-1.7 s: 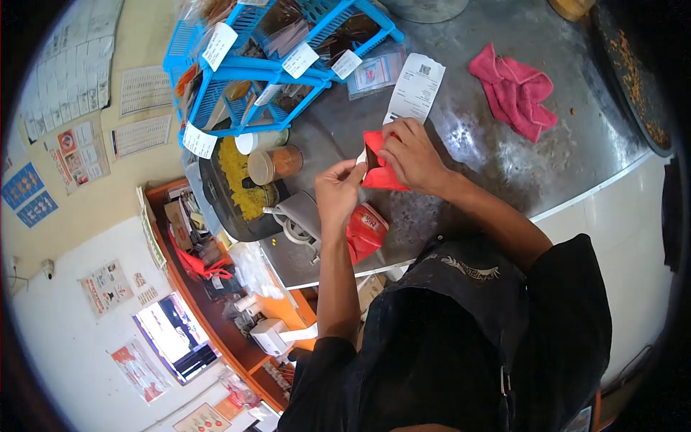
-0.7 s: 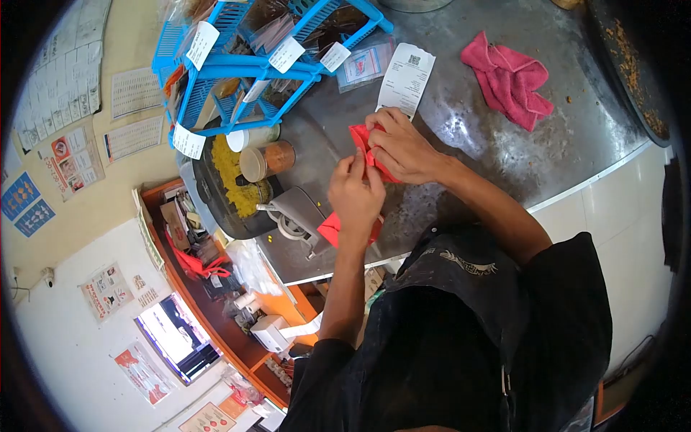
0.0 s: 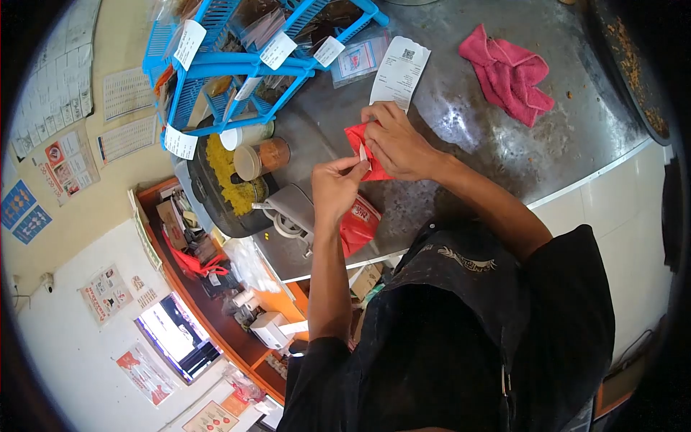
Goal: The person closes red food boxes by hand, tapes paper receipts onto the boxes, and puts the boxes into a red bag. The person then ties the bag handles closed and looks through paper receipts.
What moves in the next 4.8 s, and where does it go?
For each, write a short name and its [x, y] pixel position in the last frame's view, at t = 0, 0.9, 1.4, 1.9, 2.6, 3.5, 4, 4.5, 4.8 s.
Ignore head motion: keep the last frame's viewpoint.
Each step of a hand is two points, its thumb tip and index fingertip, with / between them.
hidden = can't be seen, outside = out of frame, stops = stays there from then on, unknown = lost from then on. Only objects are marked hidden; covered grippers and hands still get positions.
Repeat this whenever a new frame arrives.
long strip of printed labels: [295, 327] [295, 327] [295, 327] [295, 327] [295, 327] [295, 327] [295, 327] [335, 281] [342, 278]
left hand: [365, 163]/[364, 160] [368, 162]/[365, 154] [371, 165]/[366, 157] [365, 161]/[365, 161] [387, 182]/[340, 131] [328, 281]/[311, 285] [355, 298]/[351, 303] [355, 314]/[347, 313] [344, 331]/[339, 334]
right hand: [370, 143]/[372, 139] [365, 149]/[366, 134] [373, 152]/[368, 144] [372, 148]/[366, 142] [393, 177]/[351, 137] [277, 307]/[263, 303] [363, 290]/[361, 288] [344, 302]/[342, 301] [343, 320]/[340, 318]

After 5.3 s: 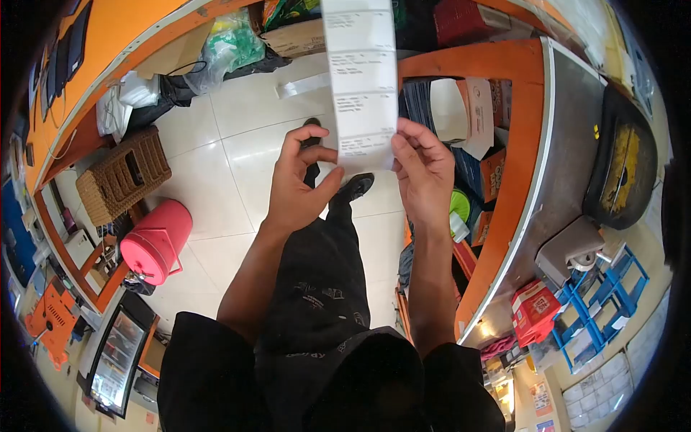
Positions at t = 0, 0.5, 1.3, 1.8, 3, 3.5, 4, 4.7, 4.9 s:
long strip of printed labels: [362, 81] [358, 104] [351, 75] [355, 85] [346, 48] [345, 37] [343, 30] [349, 20] [344, 1]
white receipt label: [365, 113] [360, 140] [354, 136] [222, 135] [370, 162] [269, 214] [258, 248] [238, 219] [194, 273]
white receipt label: [362, 72] [358, 105] [353, 105] [358, 100] [346, 67] [344, 63] [340, 66] [297, 45] [386, 118]
left hand: [339, 174]/[321, 131] [345, 179]/[321, 148] [350, 165]/[352, 152] [207, 127]/[213, 117] [336, 60]/[327, 46] [314, 55]/[336, 51] [342, 91]/[341, 80] [279, 54]/[272, 45] [151, 74]/[145, 59]
right hand: [392, 142]/[389, 122] [380, 170]/[377, 154] [364, 168]/[361, 159] [378, 151]/[381, 126] [372, 152]/[377, 146] [301, 238]/[297, 202] [366, 97]/[365, 87] [370, 97]/[370, 87] [401, 114]/[410, 103]

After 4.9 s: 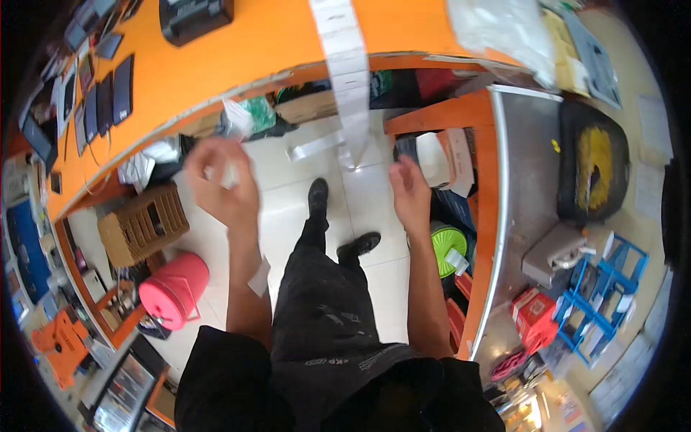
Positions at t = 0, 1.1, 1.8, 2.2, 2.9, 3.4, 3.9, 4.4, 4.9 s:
white receipt label: [259, 278] [506, 381] [507, 344] [525, 346] [554, 348] [547, 343] stops
white receipt label: [374, 173] [545, 338] [539, 320] [540, 321] [551, 334] stops
left hand: [230, 145]/[228, 135] [552, 340]/[552, 336] [542, 318]/[549, 311] [541, 322]/[547, 324] [599, 371]/[609, 360] [551, 341]/[549, 336] [546, 335]/[545, 330] [549, 341]/[546, 336] [547, 335]/[546, 329]
right hand: [390, 171]/[396, 161] [549, 343]/[557, 333] [546, 327]/[548, 325] [534, 330]/[547, 327] [553, 352]/[555, 345] [547, 347]/[545, 344] [545, 344]/[543, 344] stops

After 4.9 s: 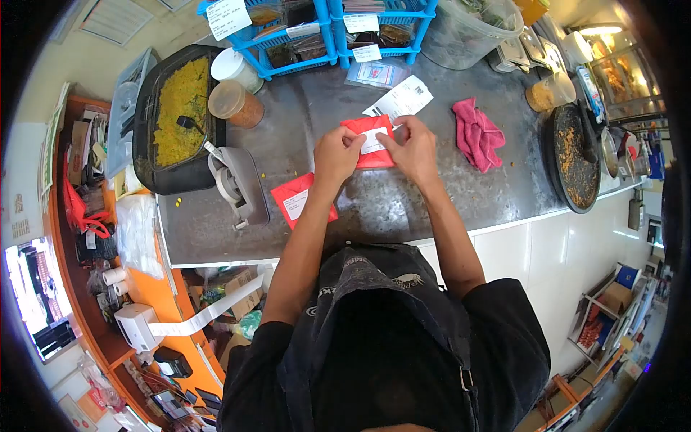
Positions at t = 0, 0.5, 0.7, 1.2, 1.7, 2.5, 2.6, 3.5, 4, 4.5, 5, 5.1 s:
left hand: [362, 137]/[353, 142] [357, 125]/[342, 122] [364, 141]/[354, 126] [364, 138]/[353, 119] [354, 149]/[333, 126] [375, 153]/[335, 141] [374, 159]/[339, 142] [368, 154]/[339, 140] [366, 141]/[347, 130] [349, 142]/[331, 133] [300, 209]/[281, 184] [240, 226]/[228, 206]
right hand: [385, 134]/[397, 129] [381, 132]/[394, 124] [368, 158]/[380, 131] [364, 144]/[380, 114] [391, 136]/[387, 115] [369, 133]/[366, 117] [366, 136]/[365, 119] [380, 122]/[364, 110] [372, 140]/[365, 116] [368, 143]/[367, 113] [374, 179]/[368, 134] [373, 184]/[364, 142]

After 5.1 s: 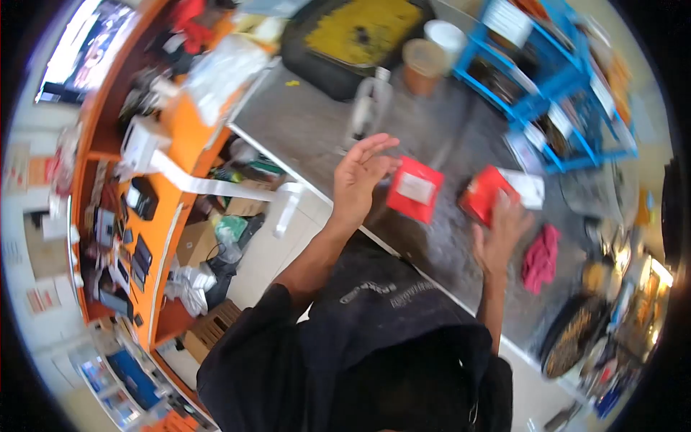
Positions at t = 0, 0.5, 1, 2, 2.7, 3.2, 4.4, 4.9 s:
red fabric bag: [192, 19] [192, 19] [192, 19] [175, 18] [174, 1] [227, 52] [289, 188] [251, 101]
left hand: [383, 160]/[385, 135] [223, 91]/[214, 84] [216, 123]/[214, 114] [187, 103]/[186, 101] [197, 21]/[191, 11] [196, 64]/[196, 60] [208, 186]/[212, 181] [220, 117]/[222, 108]
right hand: [474, 226]/[500, 195] [287, 106]/[290, 99] [222, 95]/[224, 75] [179, 17]/[184, 11] outside [236, 59]/[249, 48] [251, 224]/[251, 213] [207, 39]/[211, 40]

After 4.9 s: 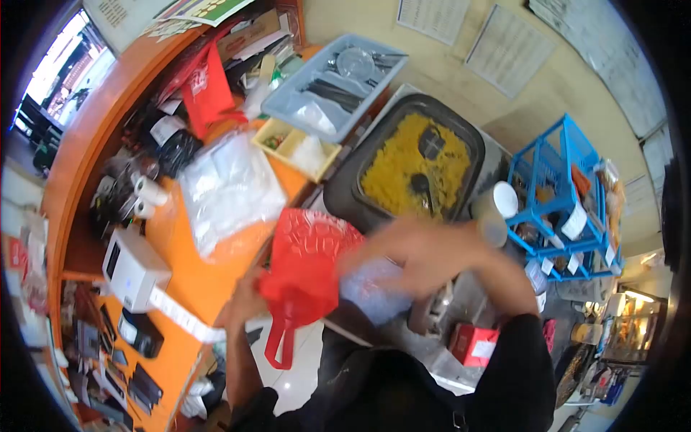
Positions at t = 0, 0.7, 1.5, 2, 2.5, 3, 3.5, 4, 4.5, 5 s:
red food box: [475, 345] [475, 345] [475, 345] [475, 345] [475, 345] [475, 345] [475, 345] [475, 345] [475, 345] [553, 361]
white receipt label: [483, 349] [483, 349] [483, 349] [483, 349] [483, 349] [483, 349] [483, 349] [483, 349] [483, 349] [544, 370]
red fabric bag: [308, 268] [345, 272] [331, 245] [361, 341] [408, 382] [409, 381] [390, 422] [455, 422] [463, 411] [471, 387]
wrapped black plastic cutlery: hidden [379, 52] [390, 35] [368, 340] [555, 377] [434, 382] hidden hidden hidden hidden
left hand: [272, 290]/[271, 277] [318, 283]/[314, 277] [304, 256]/[294, 239] [328, 333]/[332, 311] [395, 394]/[393, 376] outside outside [407, 403]/[423, 390] [445, 418]/[441, 411] [466, 373]/[469, 360]
right hand: [365, 285]/[348, 266] [385, 48]/[383, 47] [371, 71]/[371, 60] [365, 350]/[356, 344] [573, 366]/[566, 371] [396, 373]/[398, 362] [375, 385]/[378, 367] outside/[456, 422] [485, 361]/[481, 343] [554, 387]/[582, 348]

